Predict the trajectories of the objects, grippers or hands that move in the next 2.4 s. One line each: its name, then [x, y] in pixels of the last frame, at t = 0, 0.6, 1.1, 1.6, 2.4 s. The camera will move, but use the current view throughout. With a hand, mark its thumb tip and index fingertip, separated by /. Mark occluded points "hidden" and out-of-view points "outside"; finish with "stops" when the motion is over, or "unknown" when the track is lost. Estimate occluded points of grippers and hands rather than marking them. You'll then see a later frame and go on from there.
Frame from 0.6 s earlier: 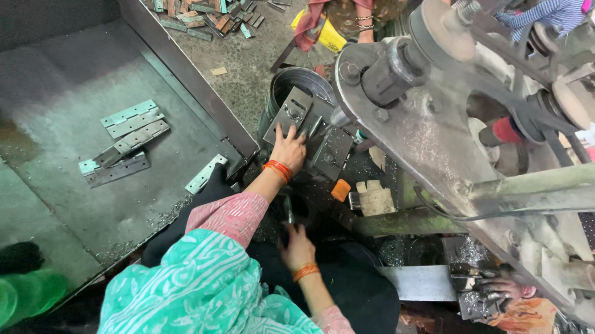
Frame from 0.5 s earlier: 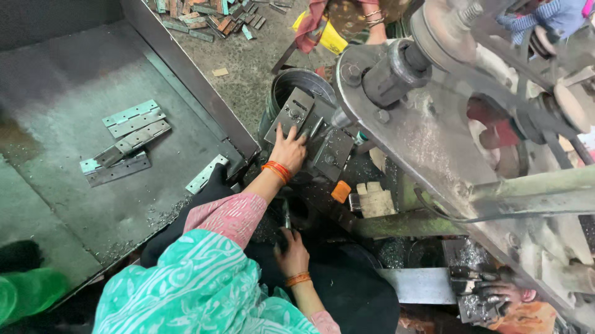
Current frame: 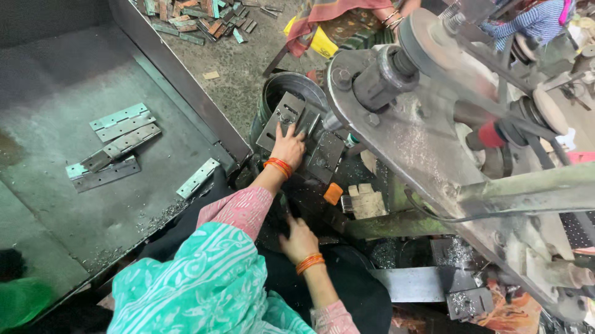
long steel hinge: [310, 128] [312, 122] [315, 122] [296, 152] [319, 172]
left hand: [301, 149]/[299, 148] [300, 146]/[298, 139] [300, 145]/[299, 140] [281, 179]/[279, 173] [293, 158]/[296, 150]
right hand: [279, 237]/[286, 218] [285, 230]/[290, 207] [275, 246]/[280, 224] [280, 232]/[286, 210] [321, 185]/[329, 177]

